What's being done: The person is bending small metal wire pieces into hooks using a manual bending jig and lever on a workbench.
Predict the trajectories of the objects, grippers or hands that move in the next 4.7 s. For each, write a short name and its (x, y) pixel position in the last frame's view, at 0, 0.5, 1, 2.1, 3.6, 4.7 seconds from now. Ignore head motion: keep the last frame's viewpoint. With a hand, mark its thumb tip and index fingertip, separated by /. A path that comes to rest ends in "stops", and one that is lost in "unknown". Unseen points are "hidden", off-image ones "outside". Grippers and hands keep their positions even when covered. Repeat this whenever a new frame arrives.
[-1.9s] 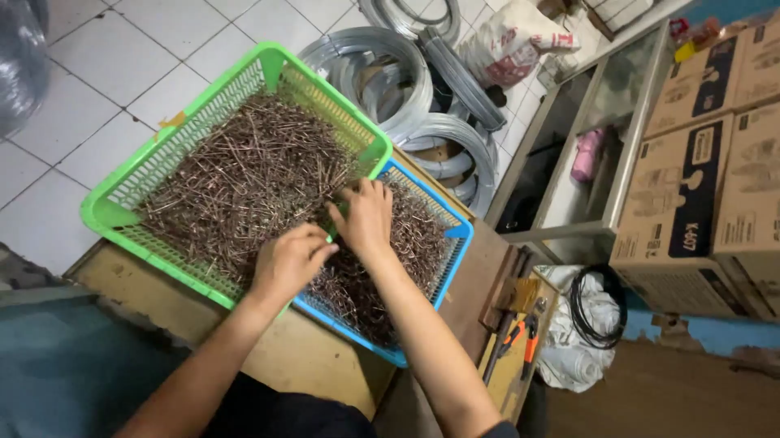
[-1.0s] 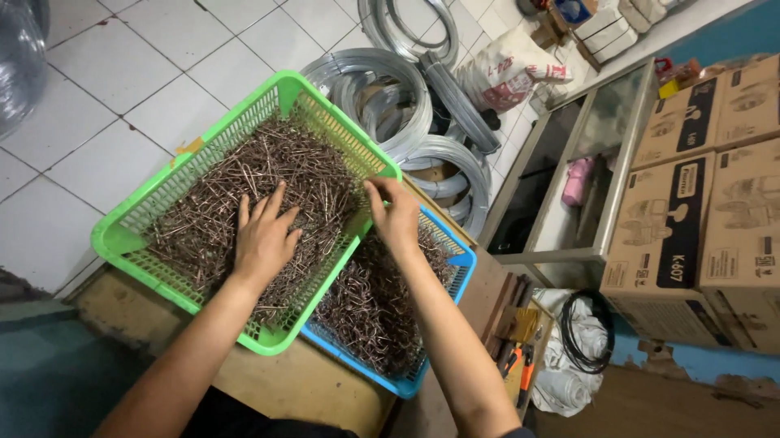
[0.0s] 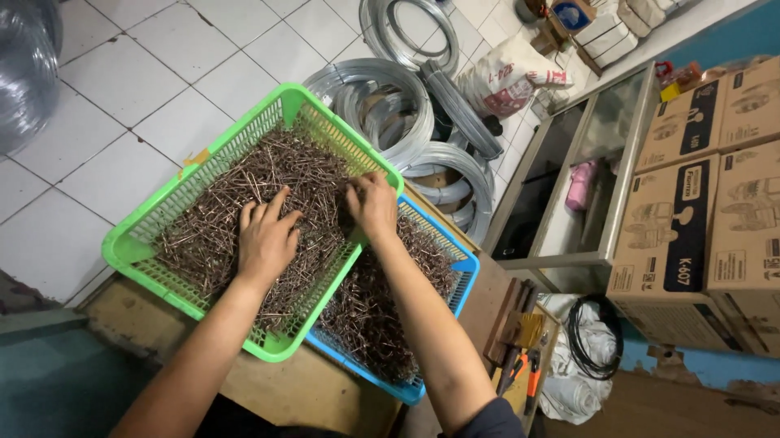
long metal bending lever: (503, 375) (503, 375) (503, 375) (503, 375) outside outside
small copper wire piece: hidden (362, 207) (365, 243) (506, 330) (497, 327) (508, 335)
left hand: (296, 233)/(300, 217) (323, 222)/(314, 199) (363, 251)/(357, 232) (498, 327)/(499, 325) (488, 321)/(488, 318) (501, 333)/(500, 333)
right hand: (348, 190)/(350, 186) (364, 204)/(360, 202) (370, 253)/(367, 243) (531, 367)/(534, 361) (515, 426)/(522, 433) (517, 422)/(523, 430)

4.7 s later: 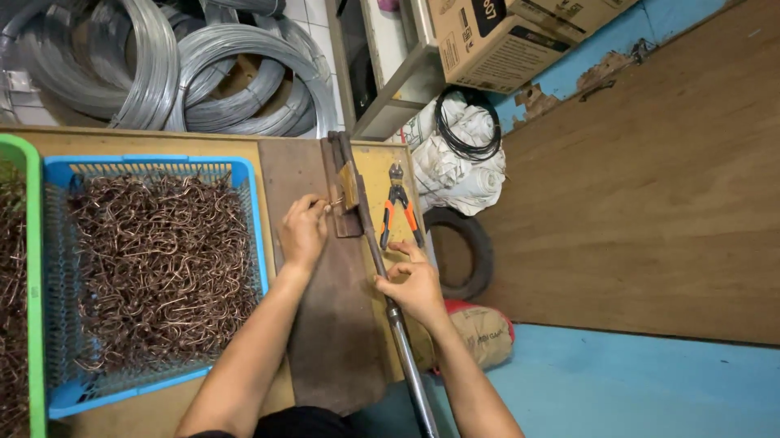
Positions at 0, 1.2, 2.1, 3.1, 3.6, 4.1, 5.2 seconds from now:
long metal bending lever: (389, 296) (379, 297) (373, 294) (371, 288) (369, 283) (373, 288) (398, 281)
small copper wire piece: (336, 204) (342, 200) (342, 198) (344, 193) (343, 190) (344, 196) (339, 212)
left hand: (328, 208)/(329, 208) (337, 200)/(339, 197) (342, 196)/(342, 199) (345, 198)/(343, 197) (343, 191)/(343, 192) (340, 198)/(340, 196) (342, 211)/(345, 212)
right hand: (375, 283)/(387, 283) (367, 287)/(380, 288) (377, 261)/(359, 306) (369, 260)/(360, 299) (368, 258)/(357, 294) (369, 261)/(360, 300) (384, 263)/(398, 266)

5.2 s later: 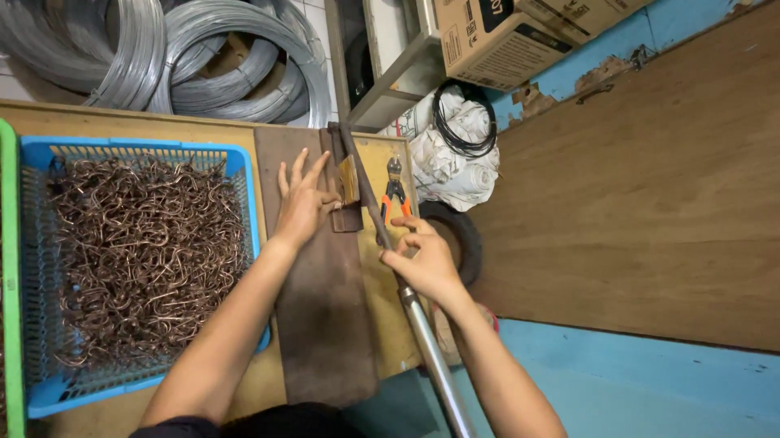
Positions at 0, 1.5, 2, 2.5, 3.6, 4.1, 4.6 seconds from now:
long metal bending lever: (400, 277) (364, 290) stops
small copper wire piece: (339, 203) (220, 302) (204, 206) hidden hidden hidden hidden
small copper wire piece: hidden hidden hidden hidden outside (213, 265) (335, 271)
left hand: (342, 202)/(344, 203) (203, 318)/(205, 313) (206, 218)/(204, 212) outside outside (182, 298)/(183, 282) (311, 278)/(315, 274)
right hand: (385, 258)/(399, 262) (232, 290)/(229, 275) (221, 240)/(219, 233) (58, 278)/(42, 268) outside (212, 266)/(218, 271) (324, 271)/(322, 279)

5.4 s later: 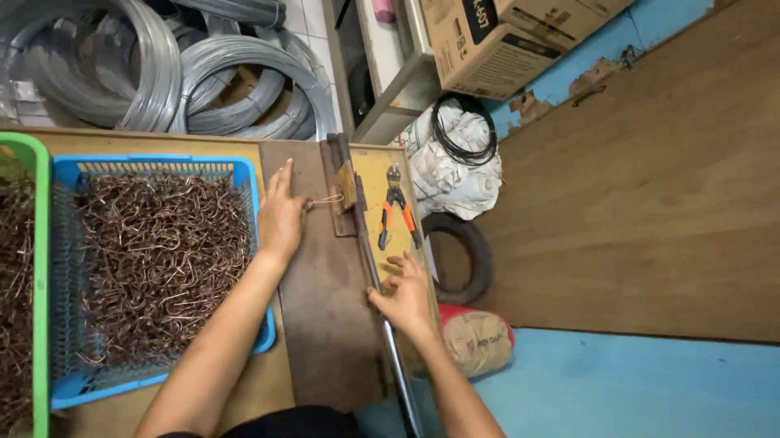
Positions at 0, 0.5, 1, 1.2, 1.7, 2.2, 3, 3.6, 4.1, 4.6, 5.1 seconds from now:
long metal bending lever: (380, 299) (398, 286) (388, 293) (375, 298) (376, 299) (374, 291) (372, 284) (373, 285) (375, 289) (379, 293) (404, 260)
small copper wire piece: (325, 201) (331, 199) (340, 197) (339, 197) (339, 194) (343, 195) (345, 194) (344, 192) (343, 195) (342, 198) (341, 206)
left hand: (312, 207)/(310, 206) (325, 203)/(324, 203) (336, 199)/(335, 198) (337, 197)/(335, 196) (338, 193)/(338, 181) (343, 201)/(341, 200) (345, 196)/(342, 201) (343, 192)/(342, 192) (345, 194)/(341, 192) (343, 202)/(341, 199) (341, 211)/(339, 204)
right hand: (370, 292)/(383, 294) (389, 278)/(402, 279) (378, 290)/(392, 291) (365, 296)/(381, 299) (381, 261)/(349, 296) (375, 251)/(368, 297) (370, 258)/(359, 300) (369, 259)/(358, 299) (370, 260)/(363, 295) (367, 277)/(381, 280) (384, 238)/(395, 244)

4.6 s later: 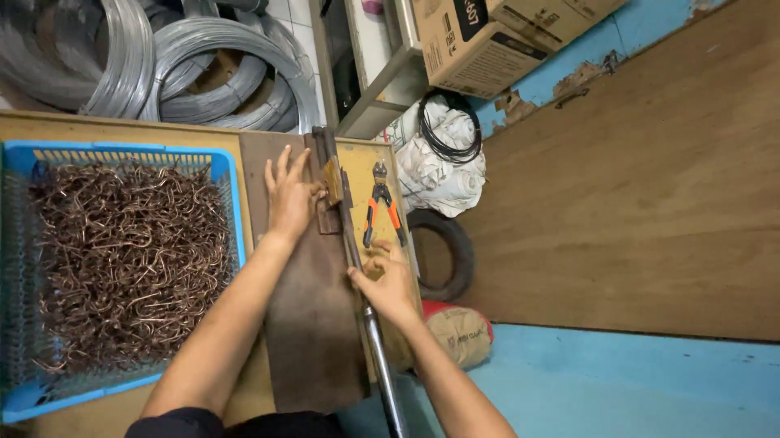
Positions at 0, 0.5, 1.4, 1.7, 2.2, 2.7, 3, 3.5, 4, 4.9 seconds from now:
long metal bending lever: (363, 291) (389, 258) (369, 289) (352, 294) (313, 288) stops
small copper wire piece: (325, 192) (324, 200) (314, 232) (297, 226) (216, 343) hidden hidden hidden hidden hidden
small copper wire piece: hidden hidden hidden hidden hidden hidden hidden hidden outside (280, 247)
left hand: (326, 196)/(324, 193) (325, 205)/(322, 199) (304, 238)/(304, 238) (283, 235)/(287, 232) (202, 351)/(210, 349) (84, 330)/(88, 327) (70, 345)/(73, 329) outside outside (257, 252)/(262, 244)
right hand: (351, 274)/(365, 278) (369, 235)/(381, 241) (353, 268)/(371, 267) (345, 279)/(358, 281) (235, 343)/(229, 327) (64, 298)/(58, 291) (45, 296)/(40, 287) outside outside (301, 243)/(302, 233)

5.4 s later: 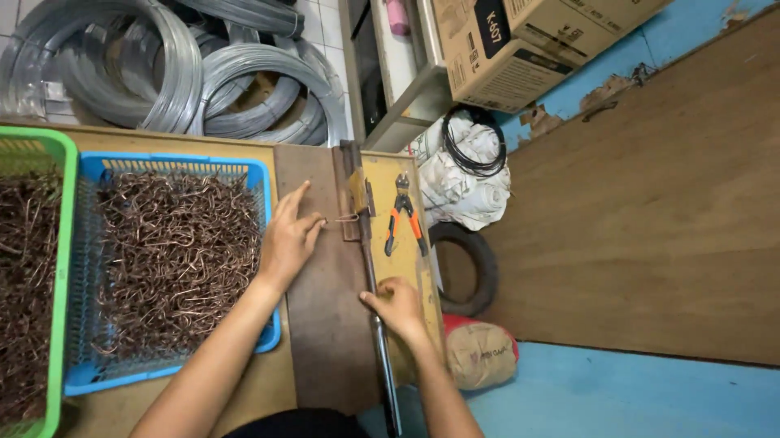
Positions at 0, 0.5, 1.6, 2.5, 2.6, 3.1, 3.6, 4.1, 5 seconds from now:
long metal bending lever: (375, 303) (392, 294) (393, 293) (377, 302) (379, 302) (375, 292) (375, 291) (376, 292) (377, 297)
small copper wire piece: (341, 219) (331, 210) (348, 204) stops
left hand: (321, 223)/(320, 219) (319, 212)/(317, 215) (339, 210)/(339, 208) (345, 202)/(349, 199) (349, 203)/(348, 200) (350, 202)/(351, 200) (353, 200)/(352, 200) (352, 196)/(351, 201) (351, 203)/(352, 204)
right hand: (362, 295)/(378, 296) (385, 287)/(400, 292) (384, 290)/(399, 295) (379, 277)/(365, 306) (385, 269)/(365, 304) (380, 258)/(371, 300) (375, 264)/(366, 301) (376, 268)/(364, 304) (366, 282)/(376, 289)

